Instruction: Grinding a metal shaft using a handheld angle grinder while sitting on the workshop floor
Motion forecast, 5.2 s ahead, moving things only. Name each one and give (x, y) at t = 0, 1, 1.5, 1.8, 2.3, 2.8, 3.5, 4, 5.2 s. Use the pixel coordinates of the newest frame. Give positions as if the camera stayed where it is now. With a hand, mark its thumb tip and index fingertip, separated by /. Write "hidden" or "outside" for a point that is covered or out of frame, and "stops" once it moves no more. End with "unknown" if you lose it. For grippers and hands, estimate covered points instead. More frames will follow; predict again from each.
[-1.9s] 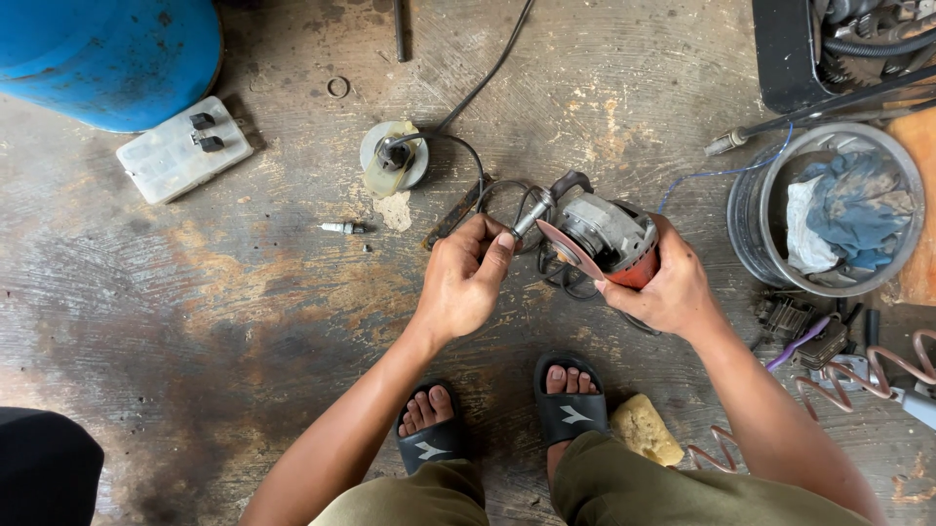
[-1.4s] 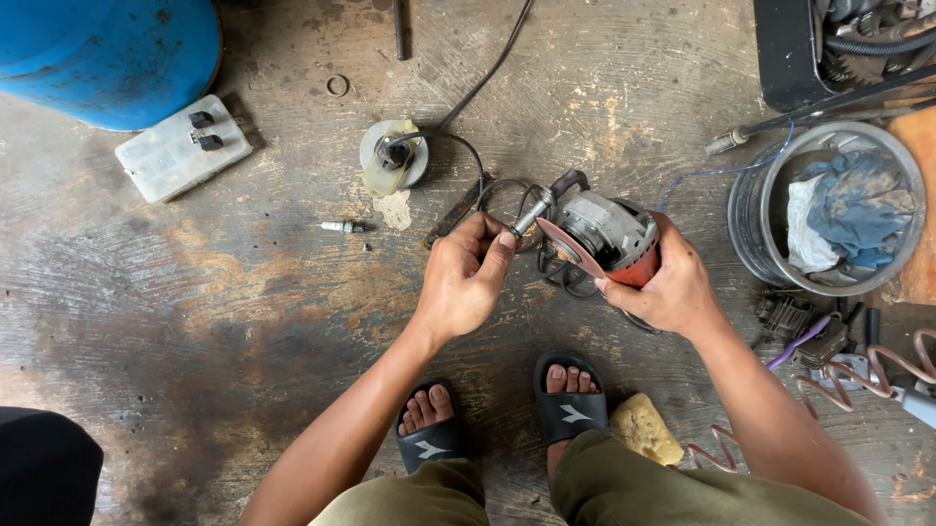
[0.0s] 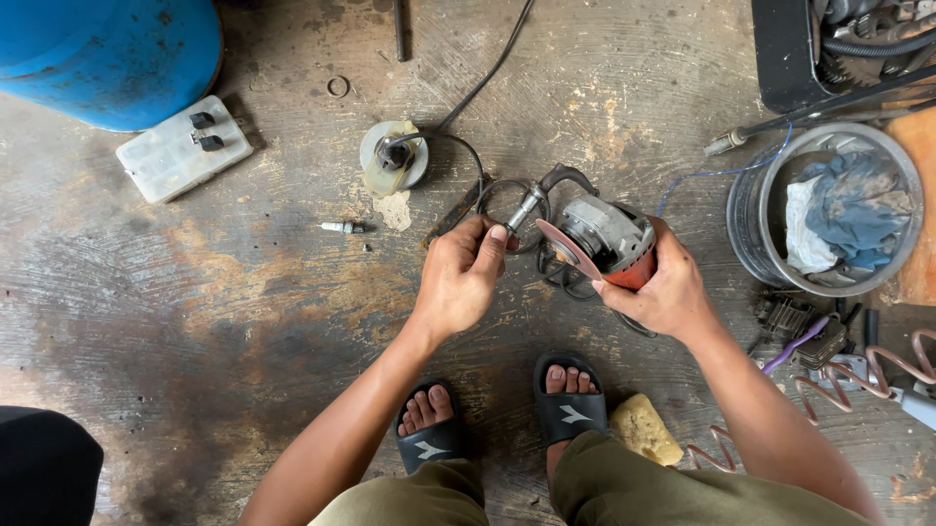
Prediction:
red and grey angle grinder: (610, 245) (641, 248) (649, 243) (659, 239) (684, 232) (669, 245) (628, 258) (615, 255) (617, 247)
metal shaft with dark lever arm: (521, 215) (495, 237) (494, 247) (500, 245) (485, 249) (467, 202) (530, 209) stops
left hand: (494, 231)/(515, 250) (510, 246)/(502, 248) (476, 244)/(466, 244) (478, 223)/(486, 220) (464, 222)/(454, 237) (449, 242)/(433, 230) (509, 259)/(477, 270) (507, 257)/(488, 274) (509, 251)/(481, 266)
right hand: (594, 291)/(625, 226) (614, 277)/(645, 234) (620, 274)/(648, 232) (622, 272)/(647, 232) (670, 267)/(677, 216) (647, 280)/(655, 230) (604, 287)/(646, 230) (593, 290)/(634, 231) (590, 288)/(631, 242)

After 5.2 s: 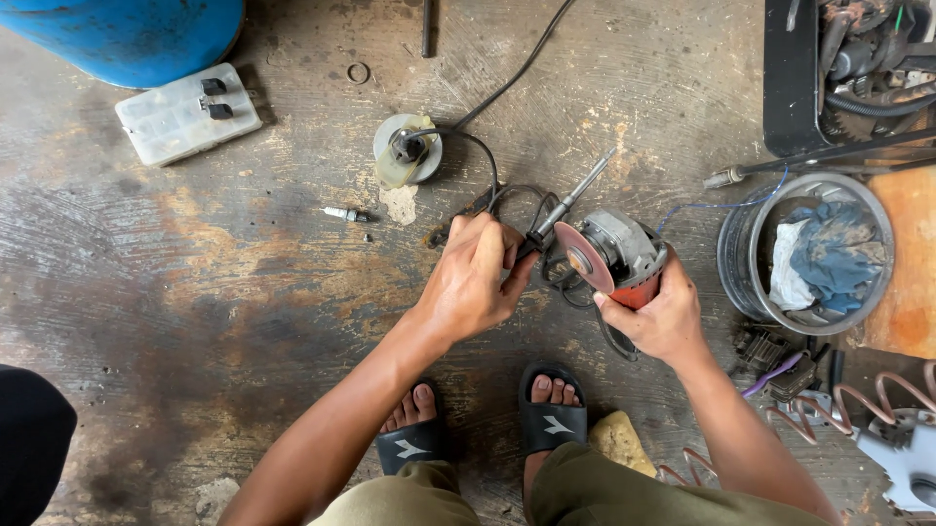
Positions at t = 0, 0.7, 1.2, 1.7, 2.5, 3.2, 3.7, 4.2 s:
red and grey angle grinder: (622, 263) (619, 262) (619, 261) (618, 258) (618, 258) (618, 258) (625, 265) (647, 269)
metal shaft with dark lever arm: (554, 218) (554, 220) (554, 219) (553, 219) (553, 218) (554, 219) (552, 220) (529, 208)
left hand: (530, 254)/(506, 264) (534, 255)/(508, 268) (536, 257)/(511, 269) (532, 254)/(510, 269) (535, 254)/(510, 269) (537, 253)/(517, 268) (528, 253)/(513, 259) (514, 254)/(503, 232)

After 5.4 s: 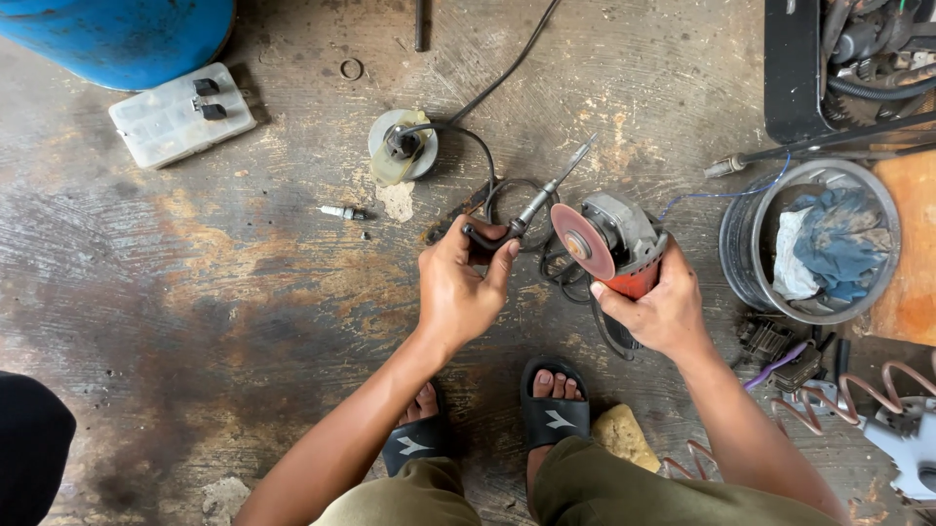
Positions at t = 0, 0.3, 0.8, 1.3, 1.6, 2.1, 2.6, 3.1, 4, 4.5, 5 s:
left hand: (511, 243)/(502, 236) (515, 245)/(506, 236) (521, 248)/(510, 240) (522, 249)/(512, 241) (522, 248)/(514, 242) (523, 244)/(516, 241) (522, 248)/(519, 244) (522, 250)/(521, 249) (509, 238)/(509, 246) (518, 240)/(520, 252) (518, 244)/(521, 253)

